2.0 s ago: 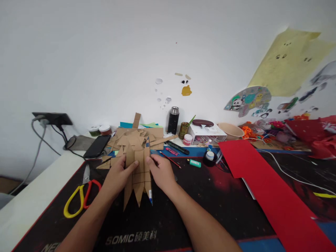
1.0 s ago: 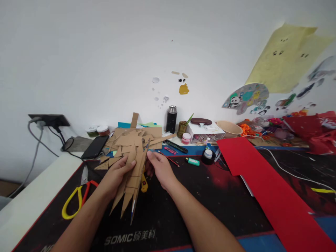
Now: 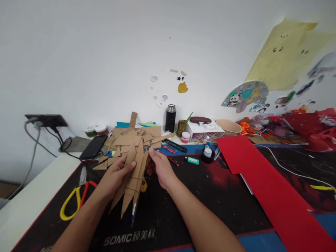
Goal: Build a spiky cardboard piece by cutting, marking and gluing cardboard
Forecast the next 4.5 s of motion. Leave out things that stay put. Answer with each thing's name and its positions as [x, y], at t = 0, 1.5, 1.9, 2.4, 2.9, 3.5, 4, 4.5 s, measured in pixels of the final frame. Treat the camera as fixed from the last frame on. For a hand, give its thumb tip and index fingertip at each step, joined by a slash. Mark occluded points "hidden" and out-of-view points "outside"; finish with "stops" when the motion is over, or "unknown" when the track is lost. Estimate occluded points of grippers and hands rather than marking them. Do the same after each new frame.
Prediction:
left hand: [141, 166]/[140, 155] [135, 161]/[133, 154] [135, 159]/[132, 152] [134, 157]/[132, 152] [134, 159]/[130, 152] [136, 159]/[133, 153] [130, 154]/[132, 160] [132, 156]/[143, 153]
right hand: [151, 146]/[147, 160] [132, 162]/[134, 164] [140, 154]/[137, 165] [138, 156]/[137, 165] [136, 158]/[136, 165] [137, 160]/[137, 164] [137, 161]/[140, 166] [140, 159]/[144, 166]

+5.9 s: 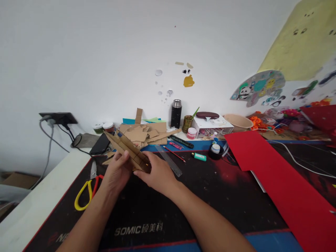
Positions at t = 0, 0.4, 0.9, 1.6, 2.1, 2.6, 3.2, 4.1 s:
spiky cardboard piece: [129, 153] [131, 151] [128, 151] [128, 157] [132, 160] [135, 160] [135, 162] [132, 154]
left hand: [131, 151]/[134, 146] [136, 151]/[134, 144] [130, 149]/[132, 144] [123, 145]/[132, 143] [127, 152]/[139, 146] [128, 151]/[141, 146] [131, 150]/[143, 145] [129, 147]/[140, 146]
right hand: [133, 173]/[140, 154] [134, 172]/[141, 154] [132, 173]/[140, 158] [141, 155]/[142, 161] [137, 160]/[138, 168] [137, 160]/[141, 167] [137, 161]/[141, 168] [141, 156]/[145, 163]

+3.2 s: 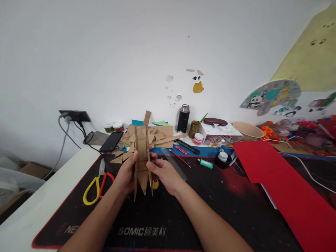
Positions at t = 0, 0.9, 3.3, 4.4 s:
spiky cardboard piece: [143, 163] [140, 155] [113, 138] [133, 143]
scissors with red and yellow handles: [100, 181] [100, 181] hidden [151, 165]
left hand: [140, 151]/[150, 146] [138, 148]/[148, 148] [119, 143]/[121, 142] [137, 147]/[142, 142]

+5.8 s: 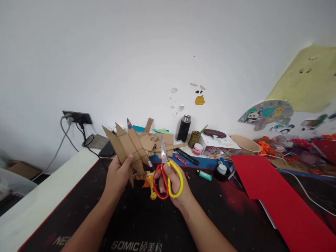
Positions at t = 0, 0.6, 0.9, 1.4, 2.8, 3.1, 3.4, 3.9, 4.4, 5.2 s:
spiky cardboard piece: [130, 149] [131, 150] [130, 150] [128, 150] [130, 155] [131, 155] [132, 156] [129, 156] [130, 157] [131, 159]
scissors with red and yellow handles: [166, 172] [166, 173] [171, 169] [172, 173] [156, 179] stops
left hand: [133, 152]/[132, 150] [135, 154]/[133, 152] [135, 154]/[133, 151] [132, 154]/[129, 150] [133, 159]/[130, 150] [135, 160]/[131, 149] [136, 161]/[133, 149] [133, 161]/[131, 149] [136, 163]/[133, 150] [137, 164]/[134, 151]
right hand: [164, 163]/[158, 162] [160, 166]/[157, 158] [175, 159]/[164, 155] [167, 160]/[162, 157] [152, 178]/[155, 169] [155, 178]/[156, 168] [156, 180]/[155, 168] [157, 182]/[155, 169] stops

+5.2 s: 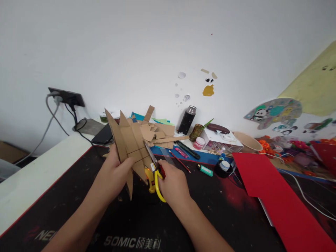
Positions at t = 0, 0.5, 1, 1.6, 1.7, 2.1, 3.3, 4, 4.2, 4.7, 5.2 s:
spiky cardboard piece: [130, 150] [129, 150] [129, 149] [124, 144] [124, 143] [129, 148] [148, 159] [146, 162] [139, 152] [125, 147] [116, 138]
scissors with red and yellow handles: [156, 173] [155, 173] [155, 172] [153, 173] [155, 172] [157, 172] [171, 173] [172, 176] [167, 172] [163, 173] [163, 172]
left hand: [137, 155]/[134, 141] [136, 155]/[134, 140] [137, 156]/[133, 140] [130, 151]/[125, 135] [129, 150]/[123, 136] [133, 155]/[128, 144] [150, 158]/[149, 153] [148, 159]/[147, 155] [141, 154]/[137, 147] [129, 149]/[122, 138] [125, 146]/[118, 135]
right hand: [158, 176]/[154, 164] [151, 173]/[153, 164] [148, 175]/[153, 163] [146, 178]/[152, 164] [148, 175]/[153, 163] [147, 173]/[151, 163] [160, 159]/[162, 167] [161, 160]/[158, 168] [160, 160]/[156, 165] [154, 163]/[152, 164] [153, 165]/[151, 161]

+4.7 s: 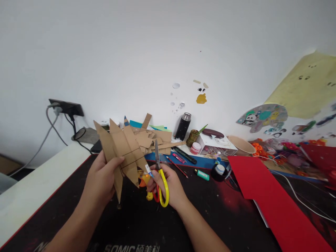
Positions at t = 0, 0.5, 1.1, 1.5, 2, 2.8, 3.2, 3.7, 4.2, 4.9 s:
spiky cardboard piece: [124, 154] [115, 146] [125, 149] [121, 148] [131, 155] [135, 157] stops
scissors with red and yellow handles: [160, 178] [160, 177] [155, 176] [156, 176] [155, 178] [153, 180] stops
left hand: [128, 156]/[121, 146] [124, 153]/[117, 143] [131, 157]/[127, 146] [127, 154]/[123, 145] [135, 159]/[131, 146] [139, 162]/[135, 147] [140, 164]/[135, 149] stops
right hand: [152, 169]/[150, 170] [151, 170]/[149, 167] [140, 182]/[147, 165] [142, 182]/[150, 162] [144, 179]/[151, 168] [142, 181]/[150, 169] [144, 177]/[150, 171] [146, 176]/[150, 173] [145, 177]/[149, 175] [147, 176]/[149, 179]

